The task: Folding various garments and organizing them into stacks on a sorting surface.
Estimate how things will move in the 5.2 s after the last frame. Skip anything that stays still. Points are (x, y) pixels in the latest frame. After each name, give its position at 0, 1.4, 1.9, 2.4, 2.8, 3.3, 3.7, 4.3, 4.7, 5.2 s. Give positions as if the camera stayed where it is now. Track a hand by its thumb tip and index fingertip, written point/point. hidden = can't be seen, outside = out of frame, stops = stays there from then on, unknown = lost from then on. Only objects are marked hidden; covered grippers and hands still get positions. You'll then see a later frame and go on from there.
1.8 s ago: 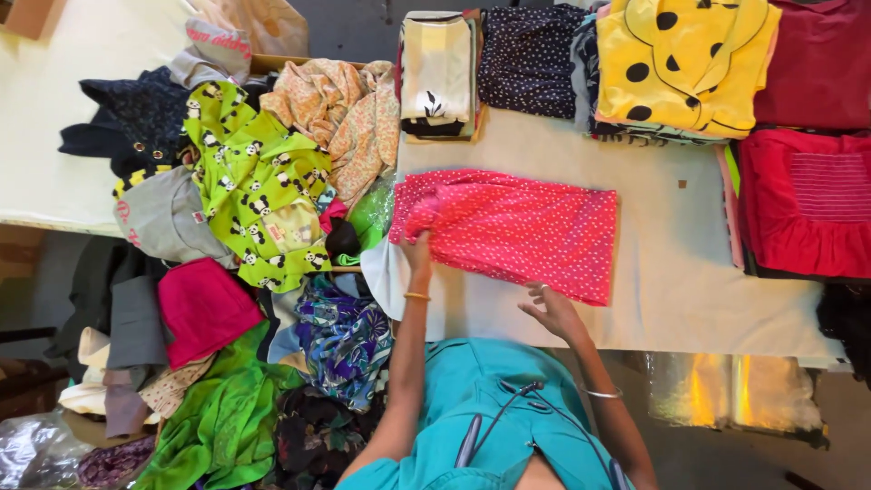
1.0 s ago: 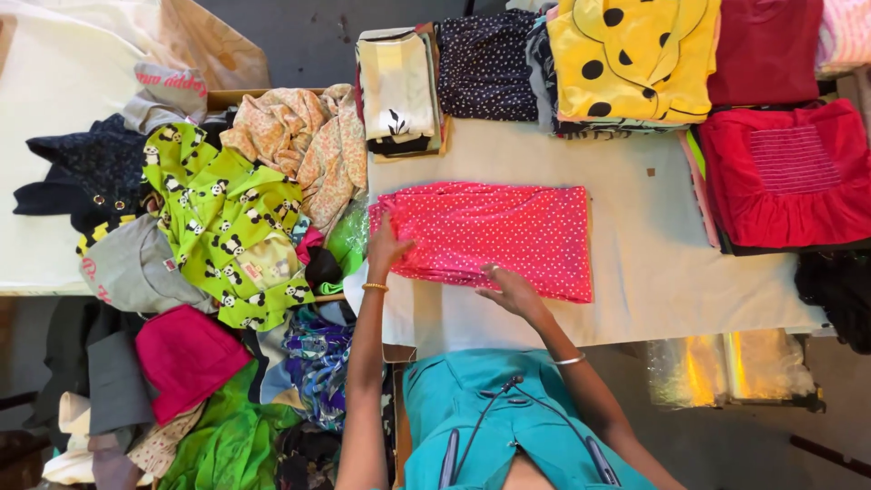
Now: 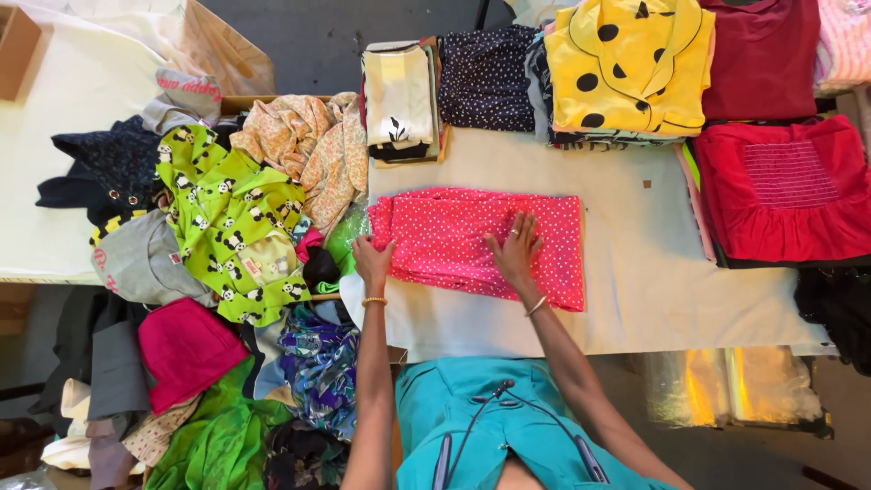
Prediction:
pink polka-dot garment: (479, 245) (520, 248) (544, 245) (529, 243) (526, 238) (540, 226) (517, 254) (524, 267) (517, 133) (489, 71)
left hand: (395, 241)/(369, 237) (487, 262)/(464, 245) (563, 318)/(564, 306) (483, 229)/(465, 214) (480, 219)/(469, 215) (472, 246)/(467, 238) (476, 269)/(451, 256) (496, 287)/(488, 260) (479, 164)/(469, 122) (445, 110)/(434, 98)
right hand: (484, 234)/(519, 208) (549, 266)/(569, 269) (569, 196)/(569, 180) (537, 288)/(546, 291) (529, 272)/(535, 266) (574, 248)/(598, 222) (566, 280)/(586, 272) (556, 286)/(559, 276) (557, 145)/(569, 119) (534, 116)/(544, 105)

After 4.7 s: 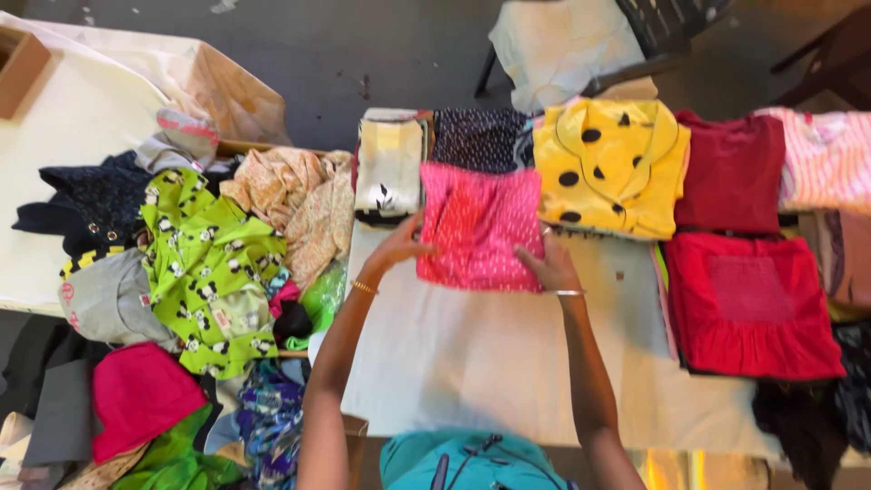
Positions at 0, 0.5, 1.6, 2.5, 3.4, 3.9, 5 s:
pink polka-dot garment: (479, 227) (470, 152) (480, 163) (457, 152) stops
blue and purple patterned garment: (272, 422) (272, 422) (272, 422) (272, 422) (272, 422) (267, 418) (182, 474)
left hand: (438, 251)/(436, 206) (423, 179)/(415, 165) (484, 208)/(510, 179) (441, 323)/(430, 297) outside (320, 402)/(308, 386) (160, 438)/(147, 439)
right hand: (515, 248)/(532, 223) (505, 204)/(516, 195) (462, 202)/(456, 197) (472, 277)/(472, 268) (467, 282)/(466, 277) stops

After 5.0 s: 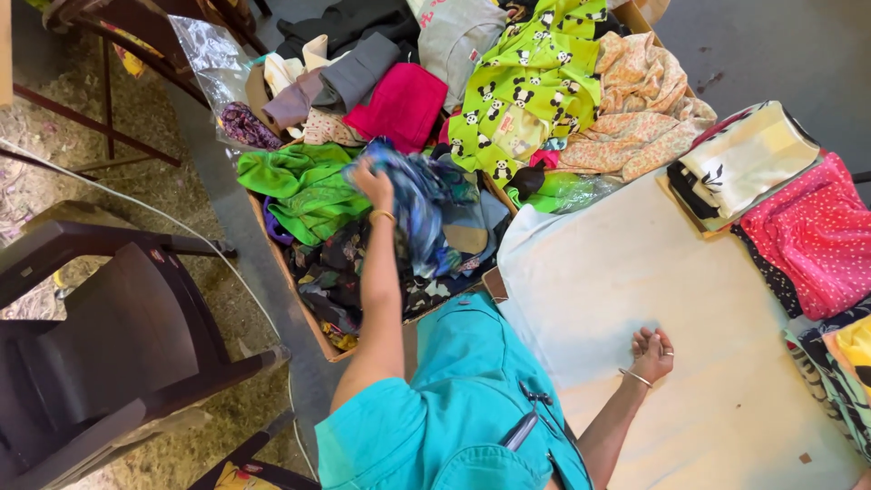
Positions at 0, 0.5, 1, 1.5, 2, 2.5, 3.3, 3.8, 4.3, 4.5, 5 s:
green marbled garment: (306, 188) (306, 188) (306, 188) (306, 188) (323, 198) (329, 172) (473, 212) (606, 275) (633, 320) (607, 300) (620, 311)
blue and purple patterned garment: (415, 204) (433, 143) stops
dark floral garment: (333, 272) (351, 262) (333, 275) (372, 278) (359, 259) stops
left hand: (378, 165)/(373, 156) (428, 260)/(422, 237) (376, 212)/(345, 195) (430, 213)/(423, 219) (346, 219)/(345, 223) (349, 157)/(344, 154) (540, 309)/(557, 305) (455, 256)/(464, 238) (522, 289)/(539, 289) (523, 309)/(538, 308) (547, 317)/(569, 316)
right hand: (660, 333)/(661, 329) (659, 327)/(659, 323) (657, 325)/(658, 322) (657, 326)/(659, 323) (659, 330)/(662, 326) (662, 330)/(663, 326) (528, 300)/(537, 273) (702, 373)/(723, 367) outside (633, 483)/outside (574, 357)/(611, 343)

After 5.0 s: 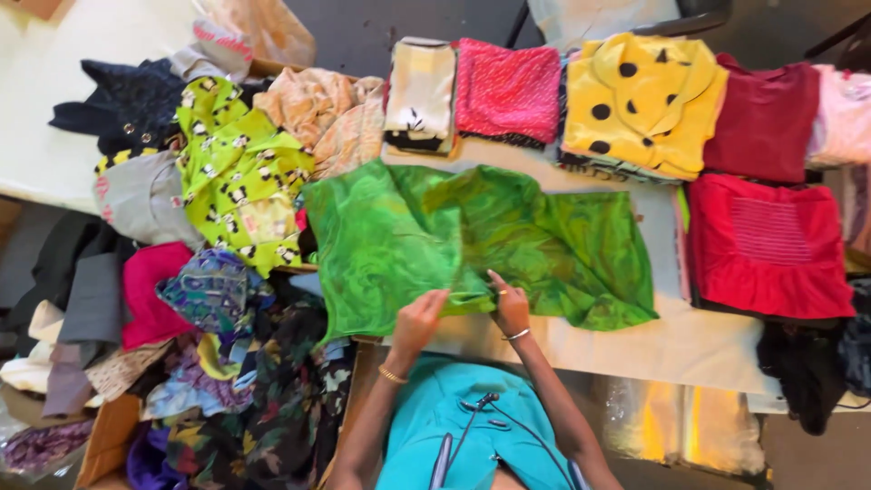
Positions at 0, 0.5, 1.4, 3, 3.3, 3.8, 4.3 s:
green marbled garment: (470, 248) (506, 234) (546, 235) (587, 259) (586, 181) (461, 210) (466, 261)
left hand: (434, 306)/(444, 290) (354, 260)/(358, 247) (327, 251)/(331, 245) (312, 198)/(299, 199) (383, 225)/(366, 217) (562, 291)/(553, 286) (549, 304)/(552, 297)
right hand: (486, 302)/(490, 270) (586, 317)/(583, 299) (696, 341)/(700, 331) (865, 243)/(854, 229) (839, 214)/(828, 223) (583, 286)/(588, 277) (569, 307)/(571, 295)

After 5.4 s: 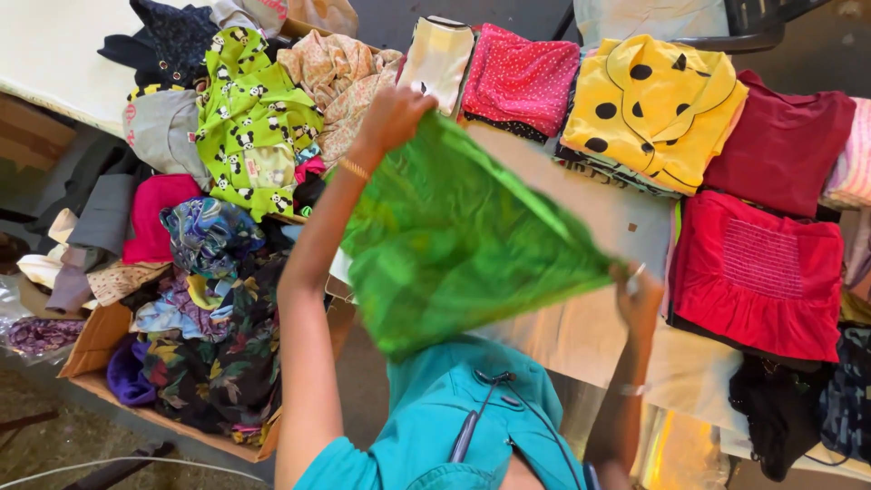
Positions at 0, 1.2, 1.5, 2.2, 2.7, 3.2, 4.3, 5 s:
green marbled garment: (456, 238) (497, 245) (541, 189) (473, 192) (451, 244) (468, 257) (463, 245) (423, 256)
left hand: (416, 113)/(429, 105) (387, 276)/(395, 261) (407, 167)/(413, 146) (364, 277)/(366, 271) (358, 336)/(363, 322) (362, 266)/(356, 254) (386, 266)/(364, 264) (364, 260)/(361, 252)
right hand: (615, 267)/(618, 262) (624, 319)/(624, 312) (694, 216)/(697, 204) (595, 286)/(600, 281) (566, 314)/(569, 313) (579, 264)/(584, 260) (467, 250)/(485, 229) (417, 250)/(421, 250)

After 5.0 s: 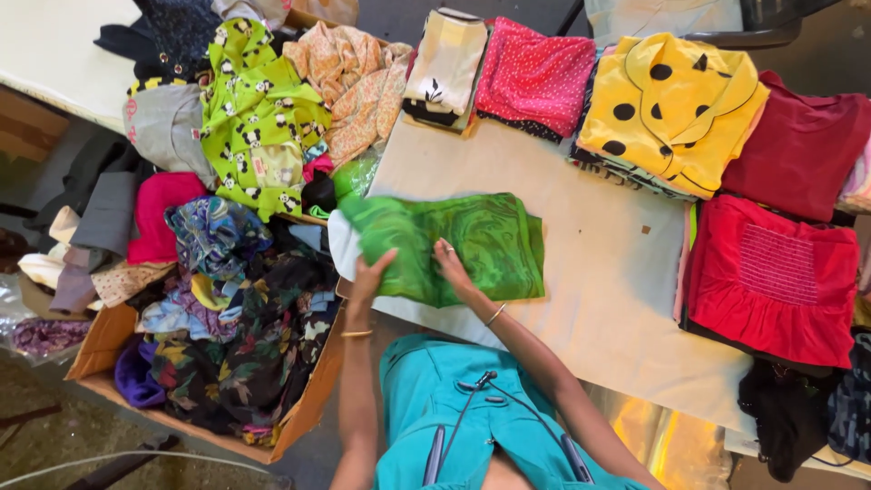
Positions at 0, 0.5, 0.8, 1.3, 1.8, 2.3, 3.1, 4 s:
green marbled garment: (449, 248) (481, 245) (491, 250) (489, 253) (491, 255) (503, 241) (478, 155) (484, 149)
blue and purple patterned garment: (218, 237) (218, 237) (218, 237) (218, 237) (218, 237) (218, 237) (218, 237) (244, 213)
left hand: (392, 252)/(387, 244) (509, 277)/(501, 251) (493, 276)/(486, 241) (479, 272)/(458, 238) (459, 275)/(439, 263) (462, 247)/(463, 242) (417, 257)/(413, 255) (308, 233)/(293, 230)
right hand: (442, 242)/(443, 241) (509, 252)/(517, 247) (529, 262)/(549, 248) (510, 266)/(539, 245) (515, 278)/(548, 266) (540, 259)/(536, 256) (516, 197)/(517, 200) (538, 209)/(536, 211)

